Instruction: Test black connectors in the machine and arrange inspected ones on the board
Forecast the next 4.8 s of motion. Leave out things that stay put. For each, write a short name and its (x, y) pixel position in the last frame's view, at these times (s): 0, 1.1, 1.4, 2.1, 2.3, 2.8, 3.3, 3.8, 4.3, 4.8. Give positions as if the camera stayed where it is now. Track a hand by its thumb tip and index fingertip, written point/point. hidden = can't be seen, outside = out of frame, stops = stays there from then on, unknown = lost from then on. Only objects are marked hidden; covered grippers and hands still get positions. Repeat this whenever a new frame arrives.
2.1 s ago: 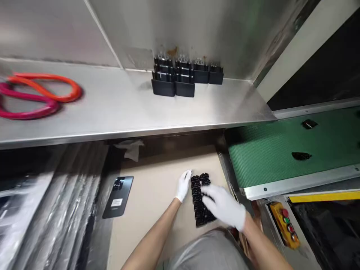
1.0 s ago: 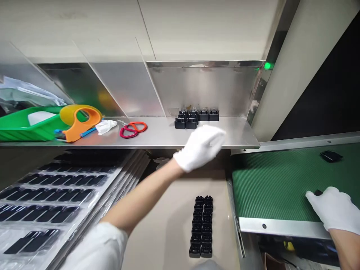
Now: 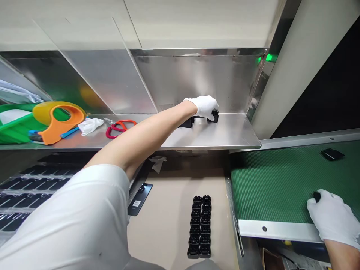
black plastic connector: (214, 116) (199, 116) (199, 116) (199, 116) (199, 116) (199, 116) (199, 116) hidden hidden hidden
black plastic connector: (317, 197) (314, 193) (317, 194) (313, 195) (307, 207) outside outside outside outside outside
black plastic connector: (332, 154) (332, 154) (332, 154) (300, 193) (223, 223) outside outside outside (119, 268) outside
left hand: (211, 119)/(213, 114) (238, 131)/(244, 123) (309, 159)/(324, 150) (301, 201)/(308, 187) (233, 241)/(230, 212) outside/(145, 262) outside/(138, 256) outside/(136, 252) outside/(138, 251) outside/(138, 255)
right hand: (316, 193)/(316, 192) (314, 195)/(315, 189) (313, 199)/(309, 186) (310, 196)/(301, 186) (291, 203)/(290, 188) outside/(166, 255) outside/(153, 259) outside/(150, 254) outside/(150, 255) outside/(149, 260)

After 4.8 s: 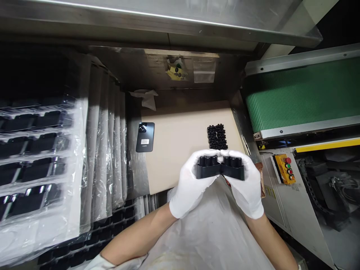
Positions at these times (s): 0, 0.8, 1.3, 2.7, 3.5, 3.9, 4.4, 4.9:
black plastic connector: (232, 168) (222, 157) (232, 171) (217, 178) (232, 185) (224, 170) (226, 178) (226, 182)
black plastic connector: (208, 167) (212, 158) (204, 172) (206, 176) (203, 173) (199, 170) (205, 178) (202, 181)
left hand: (223, 170)/(215, 154) (216, 169)/(218, 143) (211, 176)/(210, 148) (204, 172)/(202, 152) (206, 169)/(202, 148) (202, 174)/(200, 160) (205, 182)/(211, 167) (205, 180)/(216, 175)
right hand: (220, 169)/(228, 154) (218, 162)/(220, 141) (219, 173)/(230, 150) (219, 174)/(216, 155) (226, 179)/(222, 162) (224, 174)/(220, 160) (229, 182)/(220, 168) (229, 186)/(219, 170)

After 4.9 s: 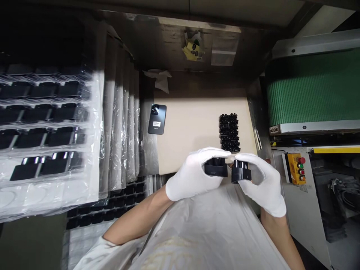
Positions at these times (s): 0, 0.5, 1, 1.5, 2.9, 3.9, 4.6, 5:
black plastic connector: (241, 172) (242, 160) (240, 166) (234, 170) hidden (272, 156) (254, 156) (251, 132)
black plastic connector: (216, 167) (213, 162) (209, 164) (207, 166) (228, 170) (250, 155) (236, 149) (228, 153)
left hand: (219, 167)/(232, 163) (220, 156)/(223, 149) (210, 141)/(226, 162) (207, 142)/(223, 166) (237, 159)/(236, 173) (269, 155)/(261, 157) (235, 147)/(238, 143) (238, 150)/(234, 141)
right hand: (243, 176)/(236, 159) (234, 161)/(233, 149) (243, 157)/(226, 153) (241, 155)/(220, 157) unknown

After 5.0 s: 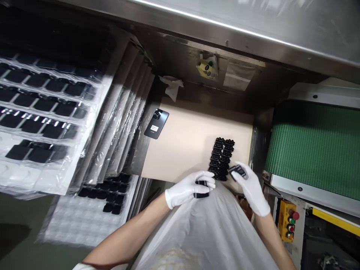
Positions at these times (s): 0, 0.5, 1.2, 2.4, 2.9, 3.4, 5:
black plastic connector: (237, 172) (236, 132) (230, 135) (230, 138) stops
black plastic connector: (201, 189) (225, 125) (224, 136) (221, 136) stops
black plastic connector: hidden hidden hidden hidden outside outside (282, 261)
left hand: (210, 193)/(214, 177) (226, 126)/(230, 122) (226, 134)/(229, 135) unknown
right hand: (232, 171)/(233, 162) (234, 134)/(233, 128) (230, 136)/(227, 132) outside outside outside outside

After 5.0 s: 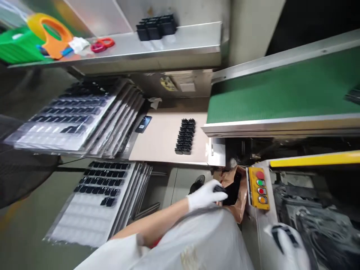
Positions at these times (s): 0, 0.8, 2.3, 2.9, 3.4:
black plastic connector: (219, 191) (146, 139) hidden hidden hidden
black plastic connector: (280, 235) (157, 138) hidden hidden hidden
black plastic connector: (179, 150) (179, 150) (283, 235) outside outside
black plastic connector: (187, 151) (182, 145) outside outside outside
left hand: (226, 198)/(222, 193) (150, 143)/(149, 136) (311, 254)/(294, 246) outside outside
right hand: (272, 224)/(274, 218) (169, 142)/(170, 139) outside outside outside

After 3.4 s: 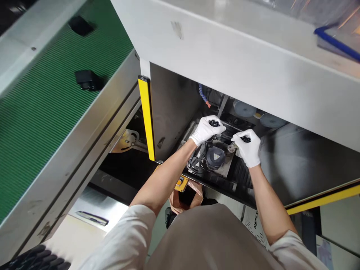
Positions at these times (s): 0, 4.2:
left hand: (226, 128)/(219, 128) outside

